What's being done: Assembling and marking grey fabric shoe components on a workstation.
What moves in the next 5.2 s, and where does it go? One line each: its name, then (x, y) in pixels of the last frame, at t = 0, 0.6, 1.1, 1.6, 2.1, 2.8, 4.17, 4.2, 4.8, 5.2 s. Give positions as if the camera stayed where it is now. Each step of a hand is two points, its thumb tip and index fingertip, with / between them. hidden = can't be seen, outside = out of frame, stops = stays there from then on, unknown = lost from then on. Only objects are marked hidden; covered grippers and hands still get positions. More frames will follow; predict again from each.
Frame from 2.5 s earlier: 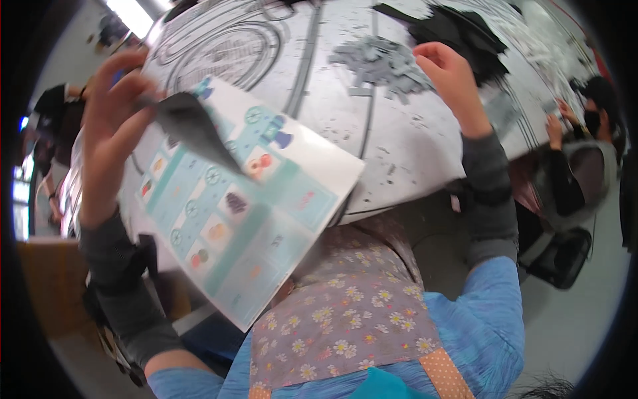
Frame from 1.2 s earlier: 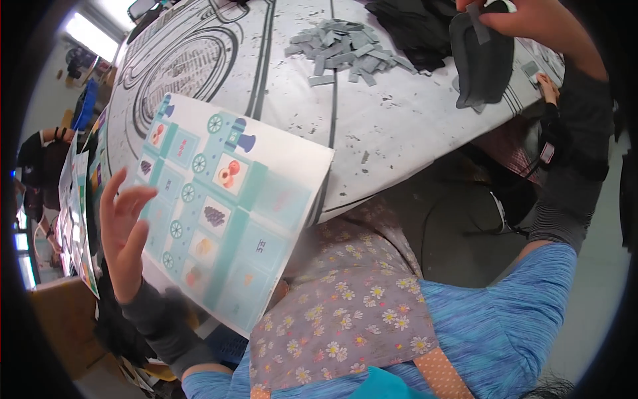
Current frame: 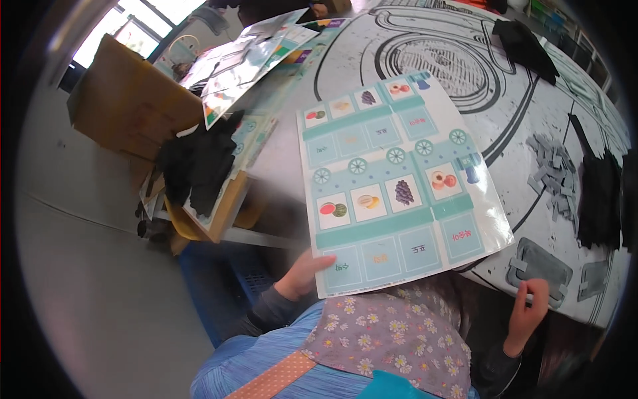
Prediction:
laminated fruit picture sheet: (397, 185) (368, 160) (397, 138) (396, 144) (395, 82) (264, 30) (248, 55) stops
laminated fruit picture sheet: (244, 60) (244, 60) (241, 56) (245, 51) (235, 49) (195, 4) (387, 176) stops
grey fabric pad: hidden hidden hidden hidden hidden outside (413, 210) stops
grey fabric pad: hidden (239, 61) (245, 62) (244, 59) (235, 57) (183, 23) (313, 176) (313, 176) (317, 170) (317, 170)
left hand: (330, 253)/(340, 241) (288, 234)/(288, 204) (223, 84)/(229, 83) (243, 71)/(246, 73) (248, 67)/(246, 64) (191, 50)/(190, 47) (256, 193)/(271, 182) (255, 190)/(269, 182) (218, 200)/(218, 191) (352, 231)/(362, 223)
right hand: (522, 284)/(525, 287) (466, 236)/(463, 216) (471, 231)/(477, 205) (471, 228)/(478, 204) (490, 168)/(495, 142) (264, 46)/(272, 51) (555, 179)/(557, 168) (553, 176)/(554, 164) (549, 167)/(552, 164) (525, 211)/(521, 194)

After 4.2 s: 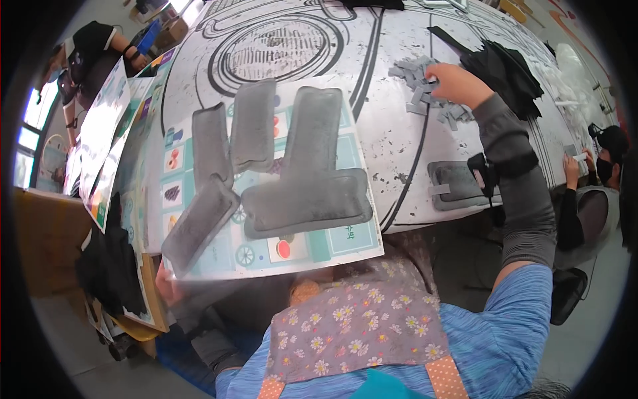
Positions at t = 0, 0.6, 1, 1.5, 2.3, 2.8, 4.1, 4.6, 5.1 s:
small grey fabric strip: hidden hidden (397, 145) (378, 191) (354, 202) stops
small grey fabric strip: hidden hidden hidden hidden hidden hidden (334, 218) (282, 206) (246, 212)
small grey fabric strip: hidden hidden hidden hidden hidden hidden (338, 222) (251, 245) (251, 244)
left hand: (166, 263)/(173, 248) (142, 295)/(137, 286) (253, 264)/(255, 253) (327, 243)/(338, 231) (342, 230)/(347, 220) (357, 233)/(361, 208) (328, 242)/(329, 225) (242, 248)/(246, 245) (236, 242)/(238, 244)
right hand: (436, 93)/(432, 81) (428, 86)/(430, 83) (418, 145)/(405, 131) (393, 185)/(402, 179) (367, 210)/(374, 205) (394, 187)/(398, 181) (362, 214)/(351, 207) (304, 206)/(300, 198) (256, 203)/(261, 196)

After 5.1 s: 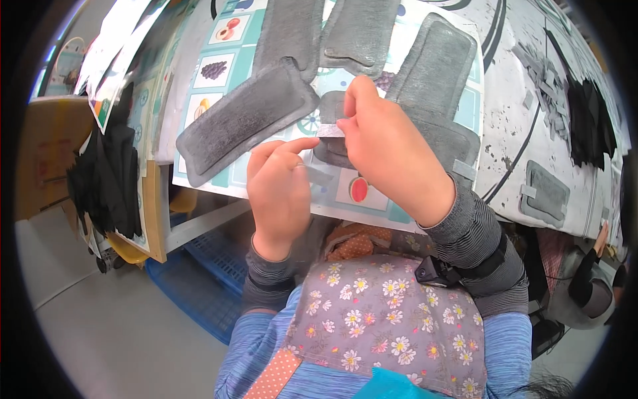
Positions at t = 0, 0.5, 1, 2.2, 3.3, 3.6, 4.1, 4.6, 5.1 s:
small grey fabric strip: (465, 170) (465, 170) (465, 170) (465, 170) (464, 166) (480, 156) stops
small grey fabric strip: (331, 131) (327, 132) (328, 133) (334, 133) (358, 142) stops
small grey fabric strip: (319, 177) hidden hidden hidden hidden (315, 167) (365, 189) (286, 75) (288, 79)
left hand: (299, 168)/(299, 171) (314, 164)/(310, 163) (313, 157)/(313, 155) (311, 154)/(316, 149) (359, 166)/(361, 160) (294, 168)/(294, 162) (347, 196)/(346, 182) (230, 108)/(236, 94) (258, 105)/(271, 87)
right hand: (344, 123)/(355, 115) (344, 122)/(351, 115) (347, 125)/(353, 118) (483, 164)/(488, 163) (469, 165)/(478, 153) (484, 157)/(497, 139) (398, 198)/(400, 189) (302, 58)/(316, 59) (302, 68)/(311, 69)

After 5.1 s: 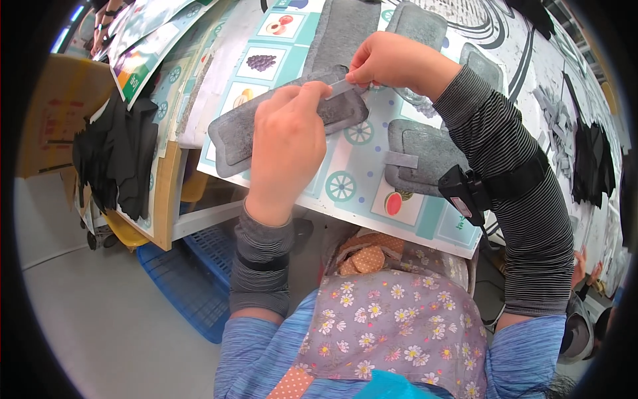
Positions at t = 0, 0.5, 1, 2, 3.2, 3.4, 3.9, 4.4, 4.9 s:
small grey fabric strip: hidden hidden hidden hidden hidden hidden hidden (319, 175) (240, 186)
left hand: (308, 107)/(324, 92) (318, 113)/(331, 96) (323, 108)/(336, 92) (324, 107)/(329, 91) (264, 192)/(270, 185) (251, 194)/(253, 187) (229, 204)/(231, 198) (334, 192)/(318, 167) (219, 198)/(224, 188)
right hand: (349, 80)/(355, 82) (352, 83)/(359, 81) (349, 78)/(355, 72) (354, 66)/(359, 65) (546, 126)/(548, 122) (556, 95)/(558, 91) (499, 22)/(497, 20) (332, 181)/(329, 171) (276, 121)/(278, 114)

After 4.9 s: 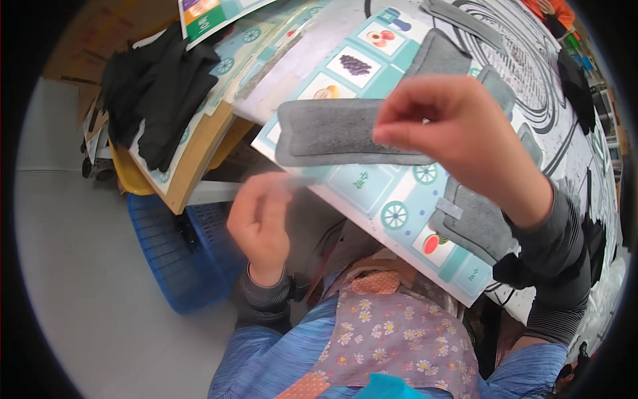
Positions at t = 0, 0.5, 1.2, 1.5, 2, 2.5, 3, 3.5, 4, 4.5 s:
small grey fabric strip: (302, 181) (275, 177) (260, 137) (292, 107) (290, 119) (294, 122) stops
left hand: (276, 185)/(283, 175) (257, 183)/(263, 172) (245, 150)/(251, 136) (234, 124)/(245, 117) (267, 114)/(273, 122) (282, 119)/(274, 122) (277, 122)/(271, 123) (278, 155)/(270, 147) (363, 220)/(366, 217) (414, 61)/(415, 54)
right hand: (381, 140)/(384, 134) (344, 109)/(347, 110) (271, 140)/(280, 133) (299, 103)/(306, 105) (295, 112)/(305, 111) (300, 115)/(306, 109) (311, 98)/(324, 84) (571, 141)/(574, 137) (557, 196)/(562, 194) (552, 95)/(553, 93)

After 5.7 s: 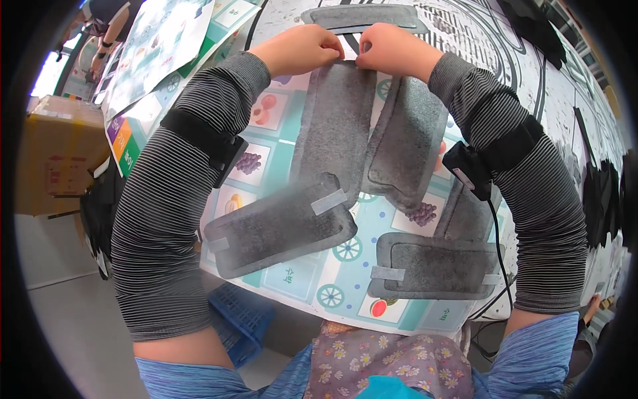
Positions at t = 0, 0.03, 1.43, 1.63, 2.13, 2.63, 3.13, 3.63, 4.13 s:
small grey fabric strip: hidden hidden (337, 34) (330, 46) (328, 53) stops
left hand: (336, 55)/(335, 57) (336, 55)/(335, 57) (331, 47)/(335, 52) (335, 44)/(338, 51) (329, 38)/(332, 35) (332, 37)/(334, 35) (330, 36)/(333, 34) (335, 45)/(336, 32) (335, 62)/(336, 33)
right hand: (361, 62)/(369, 60) (362, 62)/(371, 61) (343, 27)/(336, 28) (335, 30)/(334, 30) (328, 39)/(333, 34) (334, 42)/(338, 33) (332, 44)/(337, 32) (340, 35)/(347, 37) (355, 42)/(364, 45)

